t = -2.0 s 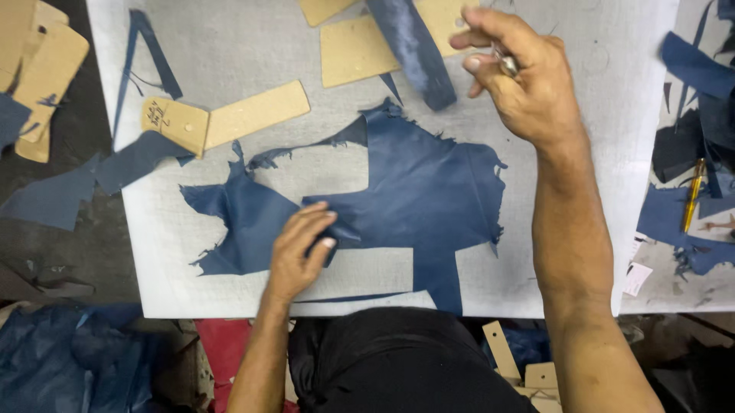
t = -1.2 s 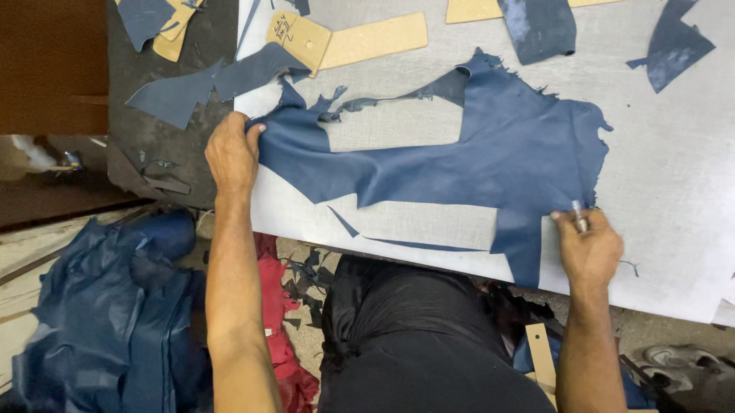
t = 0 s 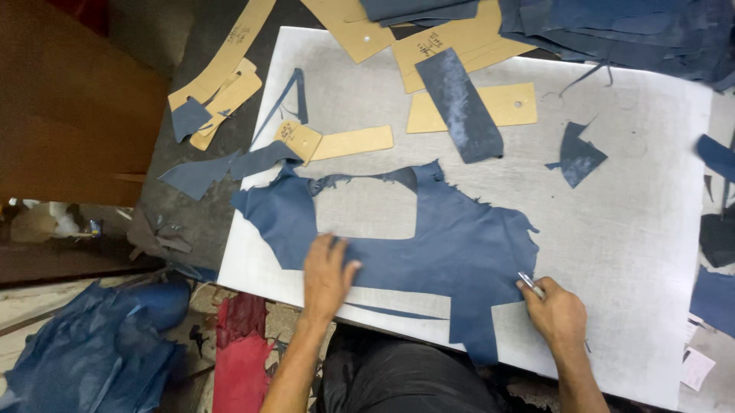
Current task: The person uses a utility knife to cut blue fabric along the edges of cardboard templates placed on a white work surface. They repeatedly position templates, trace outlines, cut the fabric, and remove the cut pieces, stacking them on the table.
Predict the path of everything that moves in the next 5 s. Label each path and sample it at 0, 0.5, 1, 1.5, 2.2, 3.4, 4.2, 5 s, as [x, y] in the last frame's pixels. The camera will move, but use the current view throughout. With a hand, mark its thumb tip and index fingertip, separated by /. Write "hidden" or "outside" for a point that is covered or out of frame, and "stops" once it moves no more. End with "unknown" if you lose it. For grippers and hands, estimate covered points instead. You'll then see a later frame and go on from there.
metal utility knife: [529, 285] [533, 293] [554, 265] [567, 274] [556, 270] [501, 329] [406, 234] [540, 277]
large ragged blue fabric piece: [402, 255] [401, 262] [368, 243] stops
wide rectangular cardboard template with hole: [472, 108] [472, 108] [472, 108] [485, 114] [338, 182] [468, 270] [491, 258] [491, 258]
left hand: [357, 262]/[341, 237] [350, 284]/[336, 245] [377, 217]/[374, 192] [442, 126]/[420, 101] [287, 199]/[278, 177] [407, 291]/[410, 272] [449, 326]/[442, 280] [510, 303]/[532, 275]
right hand: [522, 282]/[537, 288] [521, 289]/[534, 294] [558, 258]/[562, 275] [565, 268]/[570, 284] [560, 270]/[564, 286] [506, 321]/[513, 305] [422, 249]/[412, 230] [540, 298]/[547, 286]

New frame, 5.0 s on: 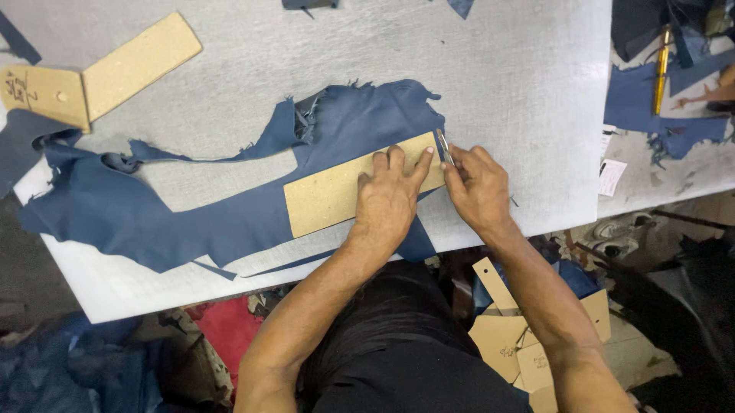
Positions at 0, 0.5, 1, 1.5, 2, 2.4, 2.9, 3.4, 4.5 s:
metal utility knife: [443, 147] [453, 217] [342, 199] [323, 220] [387, 188] [483, 163] [542, 215] [507, 285] [552, 11]
large ragged blue fabric piece: [266, 212] [266, 212] [266, 212] [266, 212] [266, 212] [266, 212] [266, 212] [266, 212] [170, 221]
wide rectangular cardboard template with hole: [363, 185] [363, 185] [363, 185] [363, 185] [363, 185] [363, 185] [488, 177] hidden hidden
plain blue fabric rectangle: hidden hidden hidden hidden hidden hidden [398, 153] [387, 142] [467, 43]
left hand: [420, 193]/[432, 153] [409, 187]/[426, 146] [374, 144]/[393, 141] [355, 142]/[388, 131] [333, 163]/[385, 138] [329, 156]/[388, 136] [380, 162]/[390, 130] [390, 133]/[381, 121] [289, 128]/[282, 139]
right hand: [449, 172]/[453, 155] [451, 217]/[453, 202] [341, 212]/[345, 200] [320, 221]/[324, 214] [356, 213]/[340, 197] [505, 170]/[494, 157] [531, 216]/[534, 212] [508, 267]/[511, 267] [538, 10]/outside

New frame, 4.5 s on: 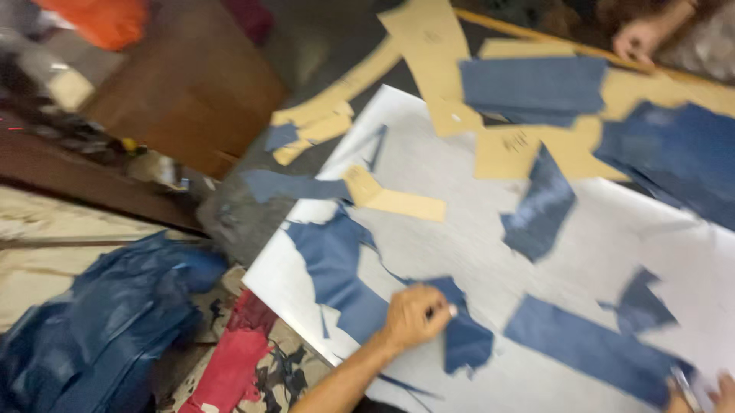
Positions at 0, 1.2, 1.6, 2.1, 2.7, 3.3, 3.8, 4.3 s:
metal utility knife: [683, 387] [664, 393] [660, 344] outside [518, 400] [478, 408] [570, 395] [552, 394]
large ragged blue fabric piece: [367, 298] [628, 276] [628, 276] [628, 276] [374, 256] [348, 239] [376, 249] [361, 241]
blue fabric strip with pale smudge: [540, 206] [593, 329] [585, 320] outside stops
plain blue fabric rectangle: [597, 348] hidden [552, 333] hidden hidden hidden hidden hidden
blue fabric offcut with pointed tail: outside outside outside outside outside [459, 410] [523, 373] [510, 394]
left hand: [455, 302]/[443, 303] [555, 296]/[561, 281] [554, 301]/[546, 287] [650, 121]/[657, 96] [335, 227]/[319, 218] [281, 205]/[274, 200] [405, 301]/[422, 293] [437, 262]/[441, 253]
right hand: [672, 376]/[692, 378] [653, 381]/[670, 382] [648, 336]/[661, 335] outside [511, 394]/[529, 399] outside/[484, 409] [556, 389]/[563, 399] [550, 403]/[555, 401]

